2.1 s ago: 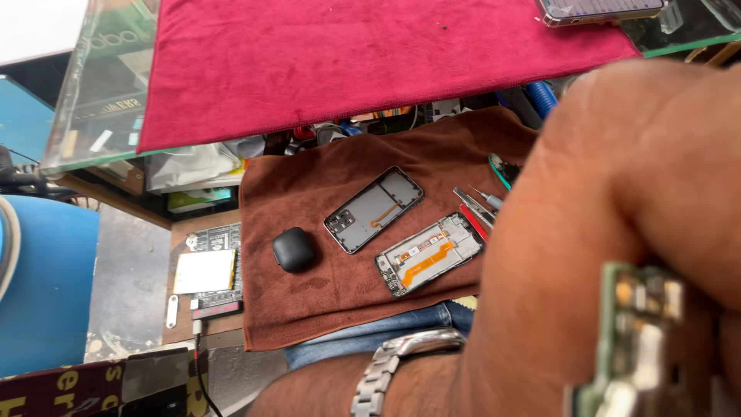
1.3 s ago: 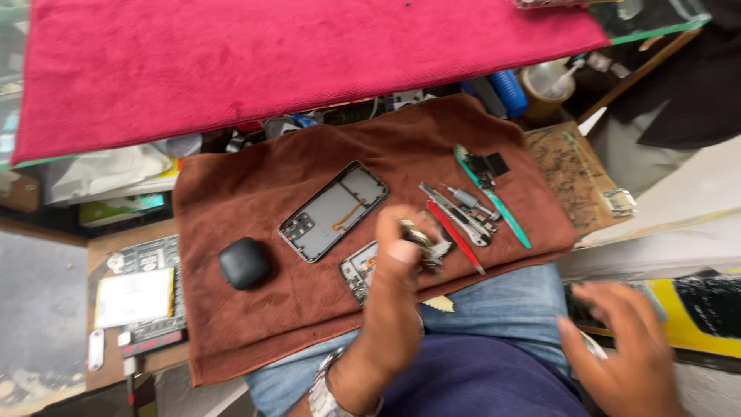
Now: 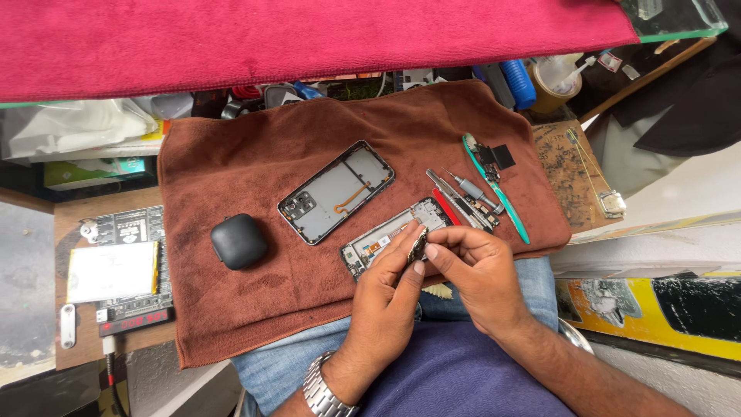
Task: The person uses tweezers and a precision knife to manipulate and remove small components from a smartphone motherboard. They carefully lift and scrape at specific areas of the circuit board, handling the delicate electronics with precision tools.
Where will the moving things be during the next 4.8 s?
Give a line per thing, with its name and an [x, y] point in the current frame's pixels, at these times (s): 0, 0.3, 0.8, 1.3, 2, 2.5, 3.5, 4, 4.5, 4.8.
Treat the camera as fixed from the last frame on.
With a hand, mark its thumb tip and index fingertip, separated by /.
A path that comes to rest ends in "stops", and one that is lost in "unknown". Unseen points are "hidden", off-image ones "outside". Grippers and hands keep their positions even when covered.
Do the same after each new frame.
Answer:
green smartphone motherboard: [418, 247] [419, 239] [411, 243] [414, 239] [422, 246] [424, 251] [442, 255] stops
left hand: [420, 262]/[422, 229] [418, 255]/[422, 223] [408, 249]/[426, 236] [415, 254]/[425, 233] [411, 249]/[430, 237] [428, 260]/[437, 245] [437, 270]/[451, 240] stops
right hand: [433, 250]/[425, 242] [446, 261]/[430, 237] [451, 274]/[429, 239] [440, 286]/[423, 241] [454, 266]/[444, 238] [514, 277]/[496, 277] [511, 320]/[485, 303] [534, 274]/[504, 273] [558, 231]/[526, 246] [553, 229]/[525, 246]

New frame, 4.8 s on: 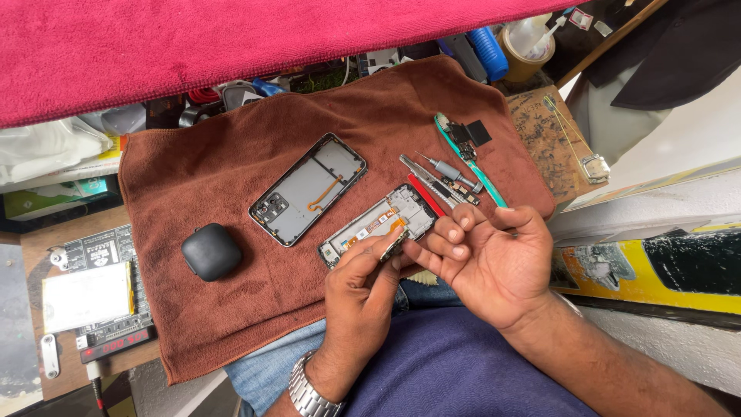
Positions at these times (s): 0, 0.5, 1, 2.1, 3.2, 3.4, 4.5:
red tweezers: [426, 196] [426, 196] [426, 196] [426, 196] [445, 196] [489, 237] [438, 291]
left hand: [395, 258]/[405, 236] [390, 253]/[399, 236] [390, 252]/[400, 236] [385, 250]/[394, 233] [377, 251]/[389, 242] [382, 253]/[394, 247] [383, 251]/[395, 245]
right hand: [501, 207]/[475, 229] [487, 217]/[461, 238] [494, 216]/[467, 235] [487, 224]/[463, 239] [449, 228]/[446, 209] [458, 237]/[466, 228] [423, 285]/[417, 261]

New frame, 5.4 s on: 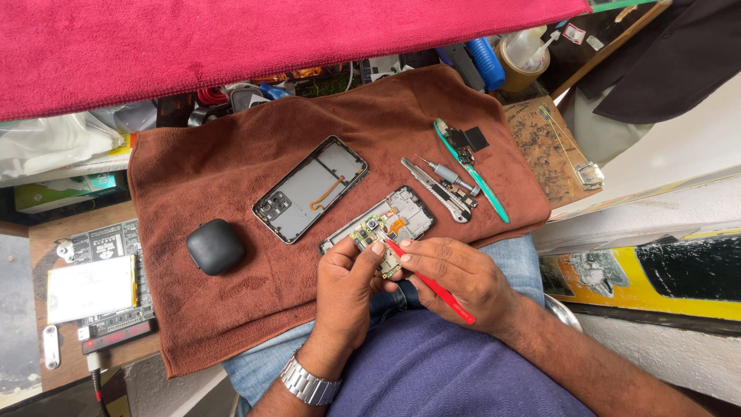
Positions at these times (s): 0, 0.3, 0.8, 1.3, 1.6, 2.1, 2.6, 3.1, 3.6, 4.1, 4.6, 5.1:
green smartphone motherboard: [376, 244] [379, 242] [383, 246] [380, 248] [379, 244] [339, 227] [364, 227] [335, 218] [330, 220] [363, 239] [363, 248] [360, 248]
red tweezers: [428, 281] [439, 280] [437, 280] [444, 276] [448, 271] [449, 265] [422, 222] [410, 223] [395, 168] [452, 242] [432, 279] [428, 278]
small square camera module: hidden hidden hidden hidden hidden hidden [375, 229] [387, 227] [359, 177] [309, 180] stops
left hand: [378, 243]/[391, 239] [378, 242]/[388, 237] [384, 247]/[393, 243] [383, 248]/[392, 244] [380, 247]/[385, 235] [344, 233]/[343, 211] [373, 241]/[366, 218] [347, 232]/[337, 219] [340, 231]/[335, 212] [364, 249]/[359, 218] [358, 248]/[366, 223] [358, 246]/[366, 223]
right hand: [416, 281]/[407, 258] [421, 280]/[416, 256] [420, 281]/[416, 263] [426, 276]/[427, 259] [434, 275]/[435, 256] [429, 265]/[435, 249] [389, 237]/[403, 223] [385, 236]/[393, 221] [368, 188]/[376, 173] [445, 243]/[432, 214] [417, 277]/[405, 255] [414, 277]/[401, 257]

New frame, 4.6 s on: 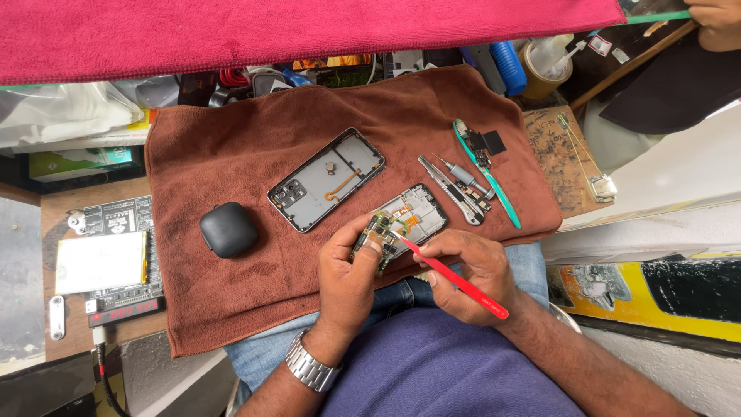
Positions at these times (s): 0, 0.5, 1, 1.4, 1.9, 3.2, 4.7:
green smartphone motherboard: [380, 240] [376, 240] [376, 238] [380, 238] [383, 234] [362, 220] [370, 230]
red tweezers: [452, 276] [448, 275] [446, 280] [439, 276] [467, 245] [401, 171] [410, 202]
tiny black camera module: hidden hidden hidden hidden hidden [379, 180] [356, 171]
left hand: [376, 240]/[384, 215] [375, 238]/[384, 216] [376, 245]/[385, 215] [370, 241]/[384, 215] [383, 236]/[386, 214] [362, 227]/[348, 201] [371, 242]/[376, 209]
right hand: [433, 273]/[424, 251] [430, 274]/[419, 252] [425, 273]/[417, 254] [418, 272]/[412, 252] [458, 255]/[438, 217] [382, 182]/[388, 171] [387, 223]/[390, 213]

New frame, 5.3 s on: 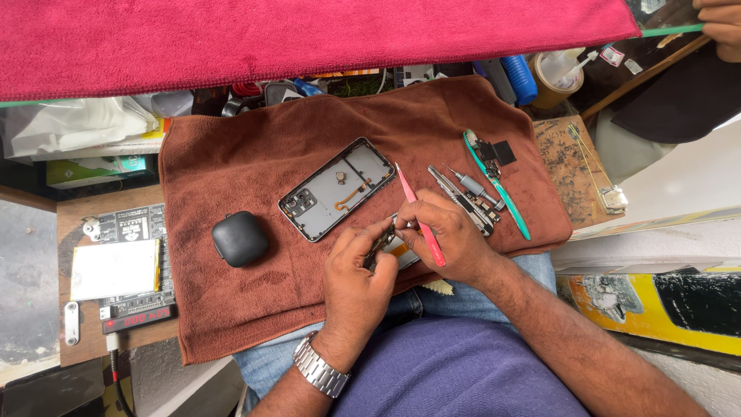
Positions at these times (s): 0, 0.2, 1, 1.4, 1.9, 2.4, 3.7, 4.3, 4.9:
green smartphone motherboard: [381, 241] [381, 241] [381, 242] [379, 240] [377, 242] [355, 227] [365, 229] [369, 229] [378, 230]
red tweezers: [419, 214] [419, 215] [415, 218] [420, 215] [414, 222] [413, 202] [428, 269] [422, 269] [433, 271]
tiny black camera module: hidden hidden hidden hidden [388, 223] [390, 210] [361, 170] stops
left hand: [383, 253]/[388, 221] [382, 252]/[387, 220] [381, 253]/[388, 221] [382, 251]/[383, 217] [383, 251]/[380, 219] [361, 235]/[342, 206] [368, 235]/[346, 210] [365, 232]/[353, 205] [384, 236]/[373, 214]
right hand: [398, 233]/[401, 226] [398, 232]/[400, 226] [398, 232]/[398, 225] [397, 230]/[400, 225] [397, 233]/[396, 224] [391, 212]/[399, 208] [415, 266]/[404, 247] [404, 267]/[403, 248] [408, 258]/[423, 254]

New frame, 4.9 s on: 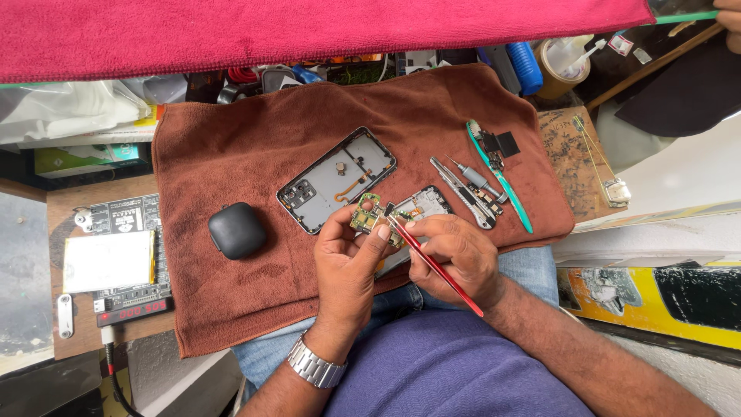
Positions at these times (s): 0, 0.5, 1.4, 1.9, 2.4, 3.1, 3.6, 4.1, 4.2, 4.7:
red tweezers: [433, 264] [433, 263] [437, 255] [443, 252] [432, 254] [447, 258] [433, 266] stops
right hand: [408, 250]/[423, 246] [409, 251]/[421, 246] [413, 245]/[425, 243] [416, 242]/[429, 236] [411, 246]/[417, 238] [419, 241]/[430, 231] [410, 249]/[406, 242] stops

